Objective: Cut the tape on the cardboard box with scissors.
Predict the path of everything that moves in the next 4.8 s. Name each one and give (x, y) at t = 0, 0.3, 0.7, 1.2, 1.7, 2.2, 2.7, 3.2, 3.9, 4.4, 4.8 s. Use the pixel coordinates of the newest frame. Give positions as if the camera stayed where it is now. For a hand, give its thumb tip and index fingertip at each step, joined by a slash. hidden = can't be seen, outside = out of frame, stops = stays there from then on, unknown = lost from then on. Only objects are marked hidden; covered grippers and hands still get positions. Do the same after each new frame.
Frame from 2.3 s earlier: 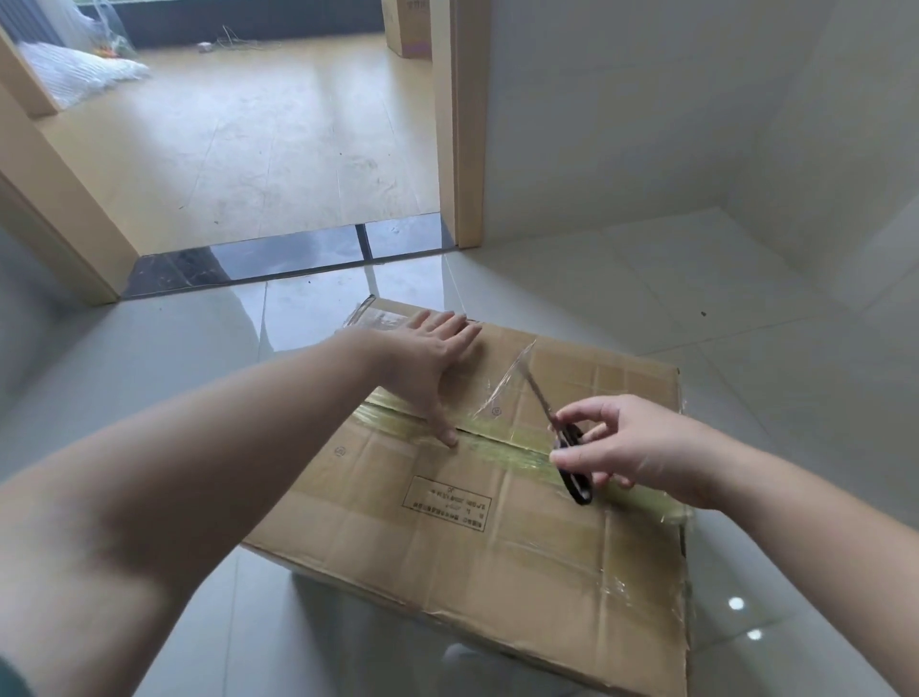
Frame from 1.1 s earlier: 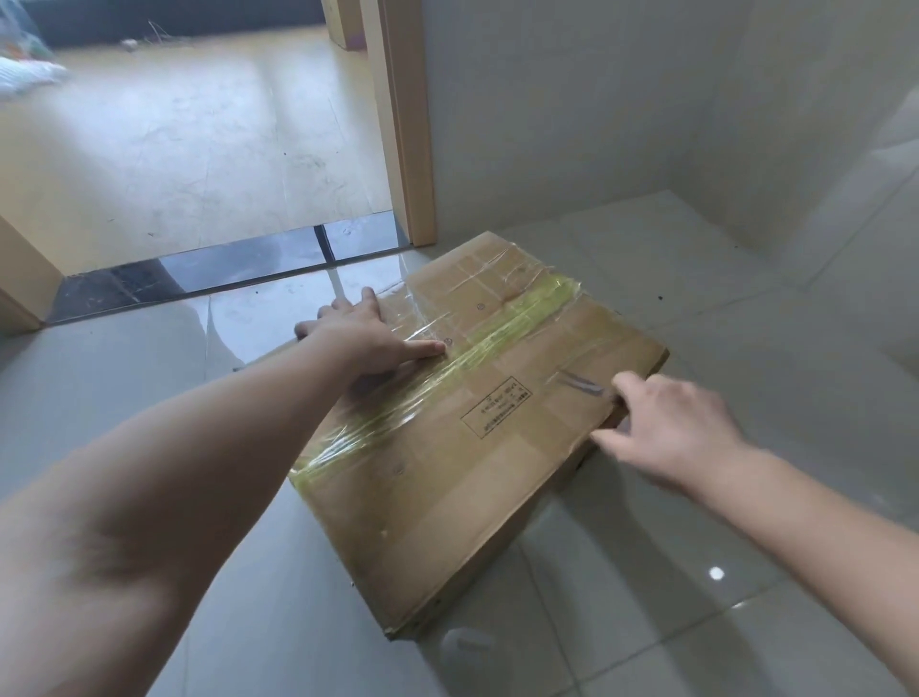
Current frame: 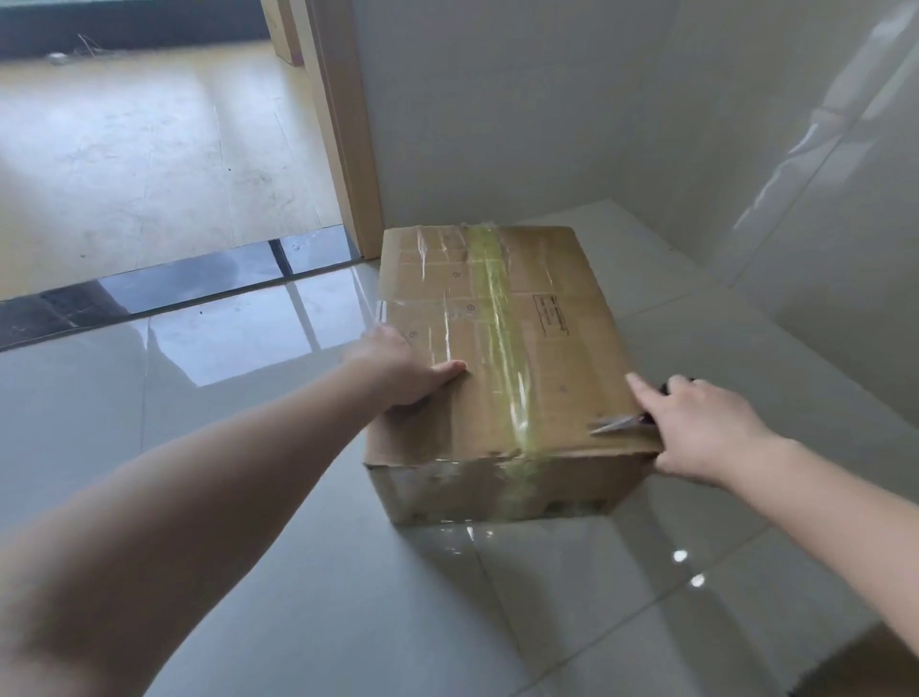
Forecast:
black-handled scissors: (639, 420) (704, 428) (743, 477) (749, 494) (733, 493) (741, 487) (706, 484) (646, 491) (641, 477) (612, 475) (568, 495)
cardboard box with yellow and clear tape: (495, 374) (529, 371) stops
left hand: (468, 365)/(387, 341) (508, 389)/(450, 339) (548, 461)/(521, 436) (537, 451)/(510, 442) (532, 450)/(507, 443) (533, 448)/(509, 445) (538, 443)/(514, 447) (533, 447)/(509, 447) (530, 447)/(505, 448) (534, 456)/(500, 448) (525, 420)/(487, 425)
right hand: (639, 452)/(624, 360) (723, 459)/(687, 402) (751, 509)/(732, 463) (746, 522)/(726, 463) (735, 518)/(726, 469) (745, 513)/(746, 472) (708, 513)/(724, 487) (643, 512)/(648, 478) (636, 507)/(651, 466) (619, 471)/(632, 470) (569, 502)/(578, 479)

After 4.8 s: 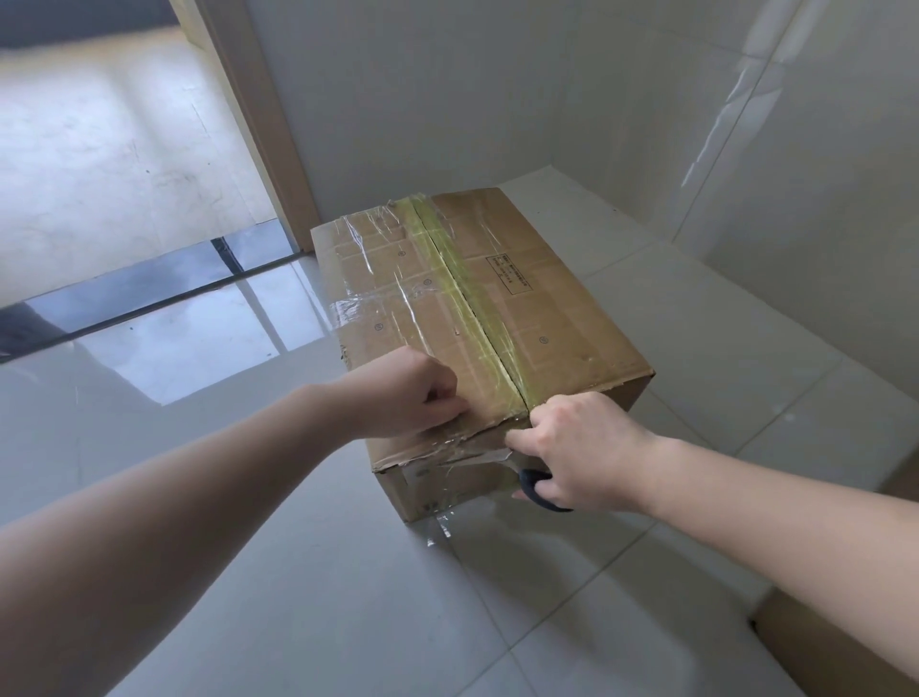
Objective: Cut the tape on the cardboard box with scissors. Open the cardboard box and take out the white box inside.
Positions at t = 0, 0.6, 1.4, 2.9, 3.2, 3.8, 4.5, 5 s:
black-handled scissors: (514, 466) (479, 460) (490, 469) (774, 359) (750, 377) (711, 384) (728, 386) (728, 386)
left hand: (465, 398)/(426, 408) (465, 397)/(425, 405) (482, 405)/(462, 407) (627, 322)/(618, 328) (674, 327)/(666, 329) (662, 326)/(654, 331) (484, 325)/(478, 329) (488, 325)/(487, 330)
right hand: (514, 472)/(524, 448) (506, 453)/(507, 462) (505, 457)/(506, 455) (767, 380)/(772, 381) (745, 392)/(748, 389) (721, 396)/(717, 400) (492, 375)/(486, 309) (498, 375)/(494, 299)

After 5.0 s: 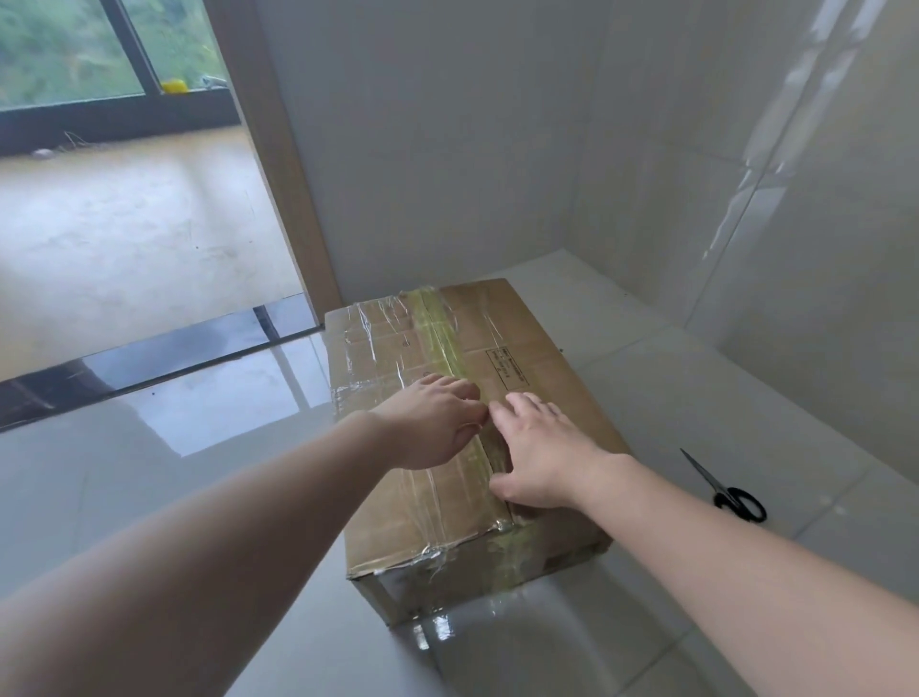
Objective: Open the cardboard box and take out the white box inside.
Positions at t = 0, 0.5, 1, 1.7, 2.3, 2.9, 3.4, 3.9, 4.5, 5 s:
cardboard box with yellow and clear tape: (471, 443) (467, 445) (485, 443) (477, 437) (481, 440) (499, 500) (499, 538) (500, 554) (492, 569) (485, 564)
left hand: (479, 423)/(479, 425) (472, 400)/(470, 398) (506, 439)/(497, 444) (335, 414)/(308, 382) (342, 446)/(342, 465) (341, 559)/(352, 565) (337, 551)/(297, 499) (371, 452)/(355, 408) (422, 458)/(424, 416) (389, 462)/(405, 410)
right hand: (486, 476)/(487, 394) (501, 440)/(471, 374) (607, 375)/(591, 332) (584, 401)/(617, 379) (591, 403)/(602, 417) (634, 476)/(651, 493) (578, 495)/(552, 463) (528, 509)/(611, 527) outside outside

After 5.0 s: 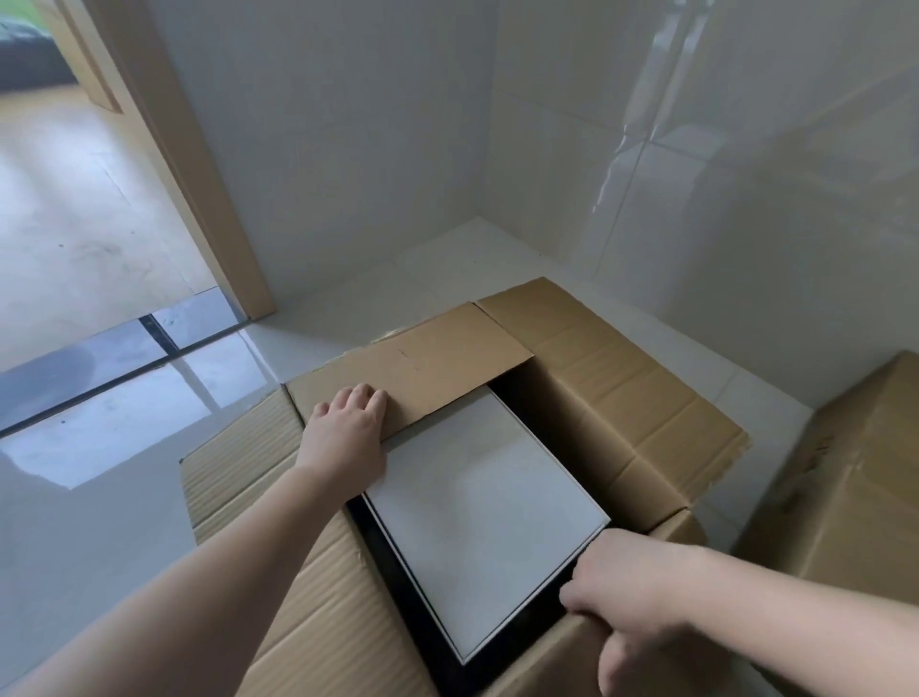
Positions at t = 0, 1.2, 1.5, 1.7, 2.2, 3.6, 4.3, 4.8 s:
cardboard box with yellow and clear tape: (467, 510) (484, 496) (481, 502) (485, 497) (465, 502) stops
white box: (477, 510) (477, 510) (477, 510) (477, 510) (469, 498) outside (401, 162) (379, 262)
left hand: (379, 439)/(383, 389) (367, 357)/(343, 335) (364, 354)/(340, 367) (363, 363)/(340, 341) (419, 492)/(384, 514) outside (392, 100)/(372, 116) (370, 227)/(352, 225)
right hand: (589, 667)/(595, 603) (481, 463)/(501, 406) (480, 465)/(501, 406) (481, 463)/(501, 406) (482, 454)/(518, 436) outside (411, 151)/(415, 164) (386, 253)/(395, 277)

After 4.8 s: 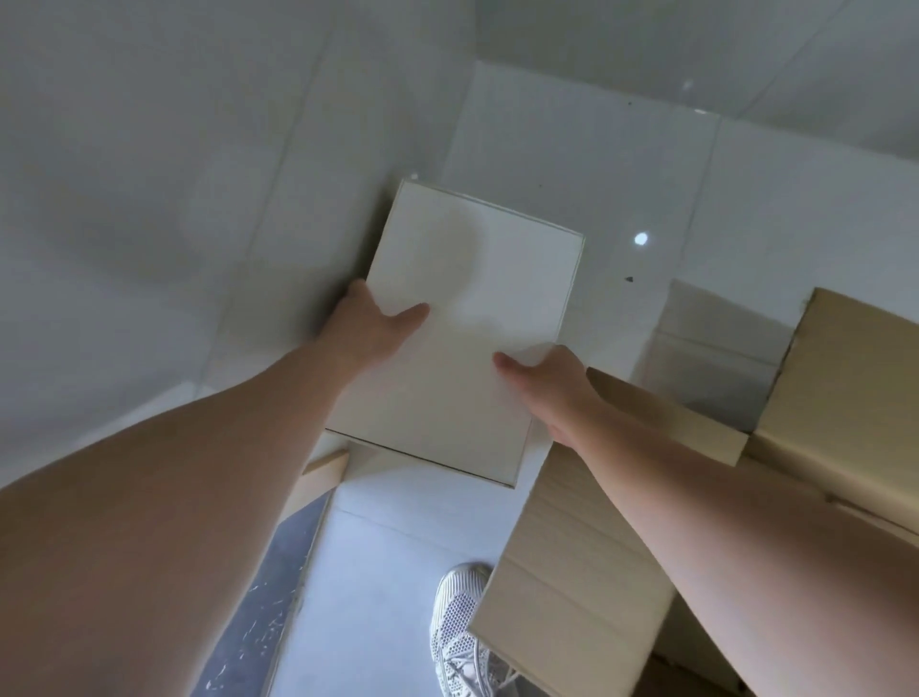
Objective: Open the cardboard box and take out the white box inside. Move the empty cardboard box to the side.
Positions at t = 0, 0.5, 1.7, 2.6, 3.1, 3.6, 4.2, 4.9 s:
cardboard box with yellow and clear tape: (732, 560) (732, 560) (732, 560) (732, 668) outside outside outside outside
white box: (457, 333) (465, 336) (437, 296) stops
left hand: (424, 307)/(368, 296) (427, 301)/(382, 289) outside outside outside outside outside outside
right hand: (493, 349)/(521, 368) (494, 366)/(514, 364) outside (907, 633)/outside outside outside outside outside

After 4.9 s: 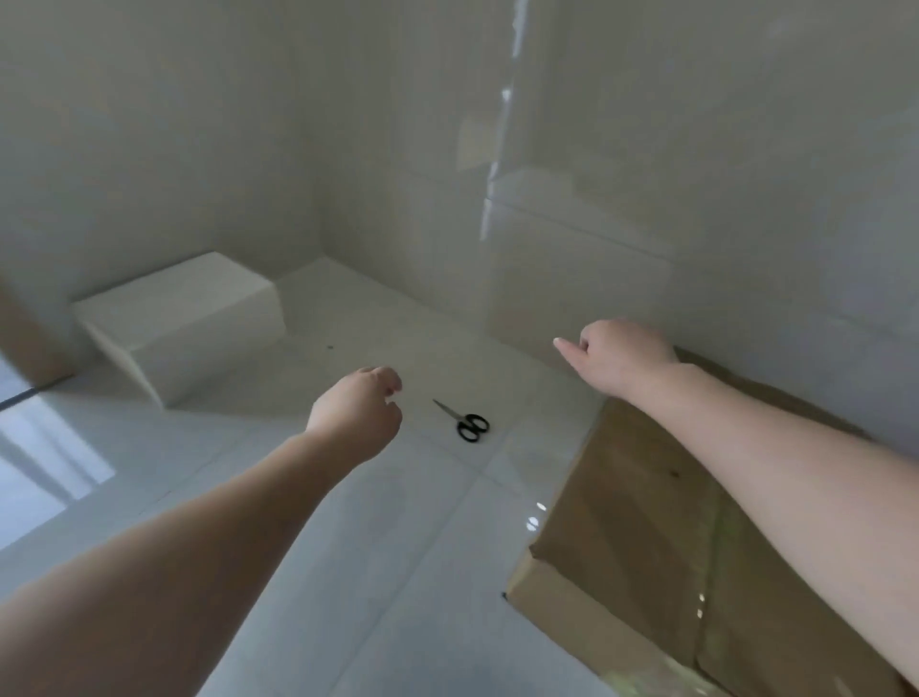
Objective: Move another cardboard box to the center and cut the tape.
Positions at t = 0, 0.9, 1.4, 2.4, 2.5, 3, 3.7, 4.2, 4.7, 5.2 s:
black-handled scissors: (464, 423) (464, 423) (464, 423) (464, 423) (464, 423) (456, 420) (492, 453) (583, 536) (542, 624) (540, 652)
large cardboard box with yellow tape: (704, 553) (661, 539) (593, 522) (234, 562) (232, 564) (250, 562) stops
left hand: (387, 400)/(398, 379) (599, 607)/(653, 525) (441, 537)/(521, 491) (286, 495)/(259, 458) (321, 492)/(301, 451) (390, 489)/(378, 441) (394, 481)/(376, 443) (413, 484)/(405, 445) (425, 584)/(431, 535) (439, 565)/(490, 541)
right hand: (557, 334)/(592, 358) (740, 401)/(784, 395) (704, 441)/(752, 438) (453, 502)/(489, 554) (487, 466)/(510, 506) (468, 436)/(466, 442) (505, 457)/(504, 459) (582, 552)/(573, 534) (549, 637)/(537, 594) (542, 670)/(556, 639)

